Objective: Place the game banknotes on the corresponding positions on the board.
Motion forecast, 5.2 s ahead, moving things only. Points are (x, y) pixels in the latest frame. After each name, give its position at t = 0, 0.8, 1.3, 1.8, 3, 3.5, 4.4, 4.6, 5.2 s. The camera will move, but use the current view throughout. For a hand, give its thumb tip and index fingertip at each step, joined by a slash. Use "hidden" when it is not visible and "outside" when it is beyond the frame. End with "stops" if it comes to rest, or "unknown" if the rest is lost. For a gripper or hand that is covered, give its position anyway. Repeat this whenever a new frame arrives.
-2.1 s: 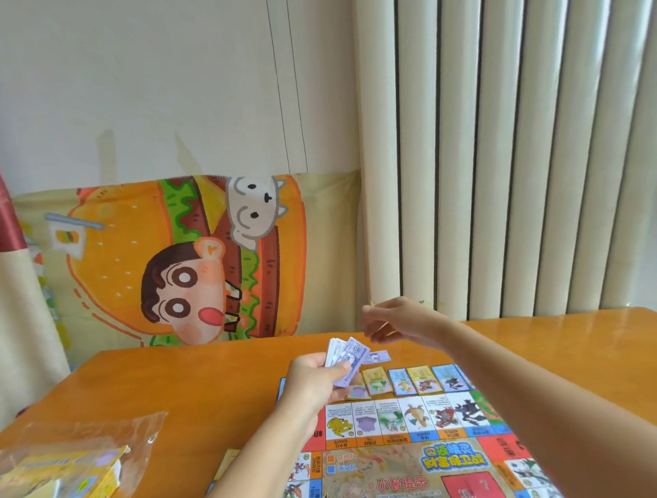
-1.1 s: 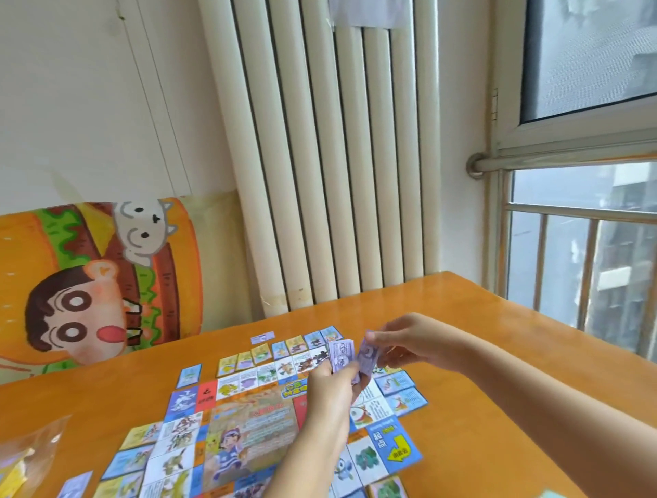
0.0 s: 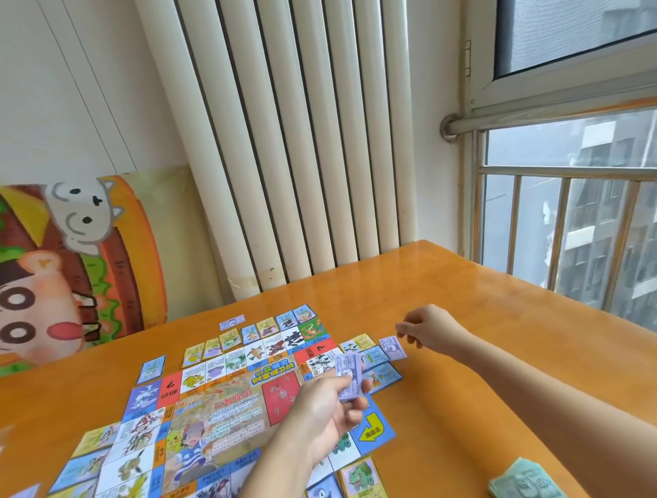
stack of purple banknotes: (349, 376) (484, 441) stops
stack of green banknotes: (526, 483) (526, 483) outside (577, 485) outside outside outside outside outside
left hand: (351, 387)/(360, 379) (464, 431)/(467, 434) (455, 426)/(466, 432) (505, 443)/(515, 437) outside outside outside outside outside
right hand: (398, 325)/(401, 340) (510, 433)/(503, 416) outside/(498, 487) (587, 495)/(566, 485) outside outside outside outside outside

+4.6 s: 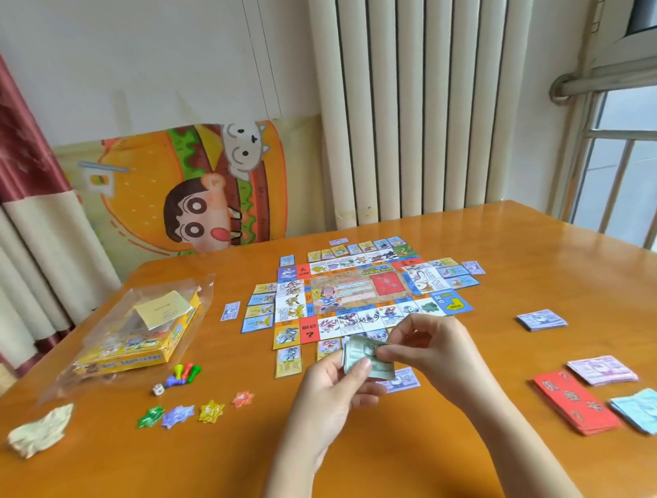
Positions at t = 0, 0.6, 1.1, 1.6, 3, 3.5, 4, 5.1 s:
stack of green banknotes: (364, 357) (349, 362) (352, 361) (353, 363) (257, 298) (211, 316) (215, 321) (223, 293)
green banknote: (374, 357) (394, 371) (394, 380) (392, 378) (385, 365) hidden hidden hidden
green banknote: hidden hidden hidden hidden (248, 276) (228, 273) (231, 307) hidden
left hand: (368, 361)/(378, 356) (342, 363)/(350, 364) (345, 364)/(354, 365) (344, 370)/(359, 366) (256, 290)/(266, 289) (206, 307)/(220, 307) (211, 315)/(218, 313) (225, 288)/(233, 283)
right hand: (374, 355)/(390, 352) (398, 372)/(401, 360) (395, 392)/(381, 368) (386, 383)/(377, 365) (248, 282)/(253, 276) (233, 271)/(235, 271) (230, 306)/(233, 300) (230, 259)/(233, 271)

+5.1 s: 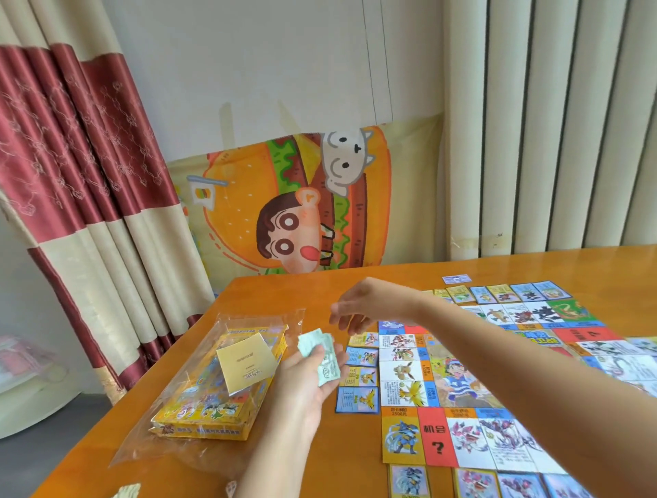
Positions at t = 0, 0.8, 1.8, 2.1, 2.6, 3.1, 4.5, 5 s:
stack of green banknotes: (320, 355) (415, 264) (428, 268) (434, 267) (433, 269) (431, 271) outside outside
green banknote: hidden (478, 245) (456, 275) (459, 278) (456, 278) (456, 280) (472, 279) (472, 279)
left hand: (324, 350)/(334, 345) (414, 264)/(430, 262) (426, 267)/(437, 261) (429, 264)/(444, 257) (427, 268)/(442, 260) (428, 271)/(437, 267) outside outside
right hand: (332, 310)/(334, 324) (486, 247)/(489, 252) (465, 271)/(485, 272) (468, 274)/(479, 273) (469, 280)/(461, 266) (464, 277)/(457, 270) outside outside

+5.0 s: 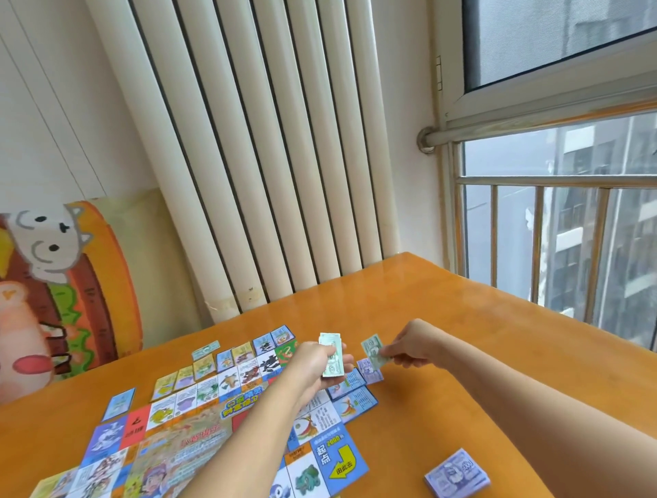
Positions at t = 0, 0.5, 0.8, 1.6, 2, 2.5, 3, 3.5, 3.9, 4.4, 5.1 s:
stack of green banknotes: (331, 354) (343, 352) (351, 356) (352, 355) (354, 356) (357, 354) (357, 353) (371, 338) (399, 412) (437, 464) outside
green banknote: (375, 350) (376, 365) (380, 364) (390, 356) (384, 358) (381, 362) stops
left hand: (329, 350)/(345, 351) (340, 351)/(357, 351) (344, 355)/(361, 355) (353, 356)/(368, 354) (355, 357)/(369, 352) (357, 355)/(370, 348) (358, 356)/(372, 350) (374, 338)/(389, 343) (391, 433)/(431, 428) (434, 442)/(466, 443) outside
right hand: (379, 356)/(392, 364) (385, 369)/(401, 366) (387, 365)/(396, 354) (390, 372)/(394, 331) (396, 372)/(382, 335) (391, 369)/(375, 335) (396, 351)/(375, 340) (397, 312)/(380, 310) (422, 386)/(401, 376) (451, 428)/(452, 416) outside

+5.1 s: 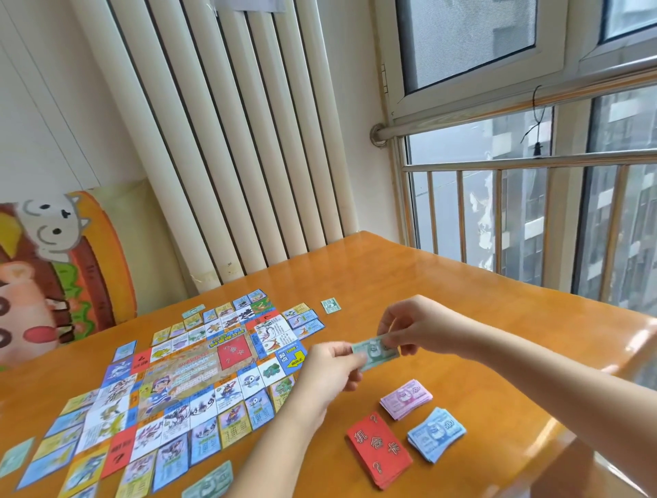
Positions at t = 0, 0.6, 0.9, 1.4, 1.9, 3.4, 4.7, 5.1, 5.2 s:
stack of green banknotes: (375, 352) (385, 374) stops
stack of pink banknotes: (406, 398) (406, 398) (406, 398) (405, 400) (413, 398) (460, 401) (354, 474) (215, 486) (195, 491)
left hand: (365, 357)/(369, 360) (365, 375)/(356, 382) (370, 382)/(363, 380) (369, 396)/(367, 396) (380, 390)/(373, 397) (444, 440)/(446, 420) (356, 494)/(380, 497) outside/(226, 490) outside
right hand: (387, 342)/(385, 342) (392, 363)/(388, 358) (386, 359)/(384, 349) (404, 399)/(390, 385) (419, 408)/(405, 384) (480, 406)/(458, 407) (367, 470)/(333, 468) (219, 477)/(218, 459) (208, 486)/(206, 474)

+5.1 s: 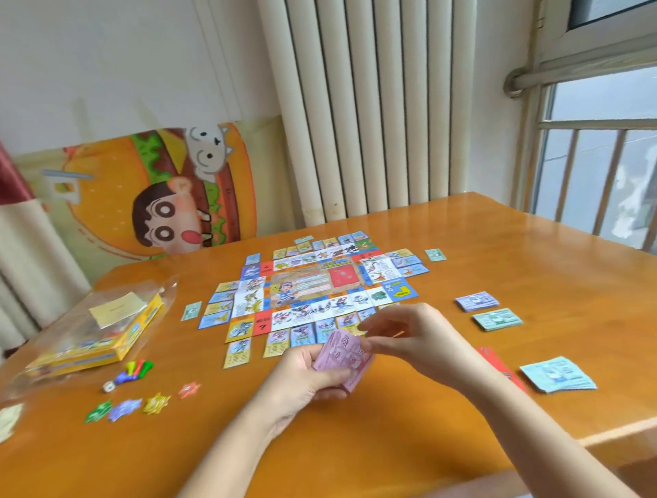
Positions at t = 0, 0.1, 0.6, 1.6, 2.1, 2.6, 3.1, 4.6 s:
stack of pink banknotes: (343, 358) (323, 359) (283, 347) (288, 348) (229, 308) (180, 282) (159, 311) (154, 310)
pink banknote: hidden (342, 365) (332, 352) (331, 363) (331, 363) (331, 363) hidden hidden
pink banknote: hidden hidden hidden hidden (244, 314) (196, 295) (186, 294) (179, 307)
left hand: (353, 378)/(356, 361) (335, 379)/(335, 364) (279, 346)/(289, 343) (284, 355)/(296, 352) (249, 319)/(245, 309) (186, 286)/(192, 281) (156, 316)/(164, 307) (153, 318)/(156, 307)
right hand: (359, 346)/(359, 333) (343, 354)/(342, 345) (335, 346)/(340, 340) (316, 359)/(312, 346) (242, 304)/(227, 291) (201, 297)/(195, 282) (196, 289)/(189, 290) (192, 287)/(195, 290)

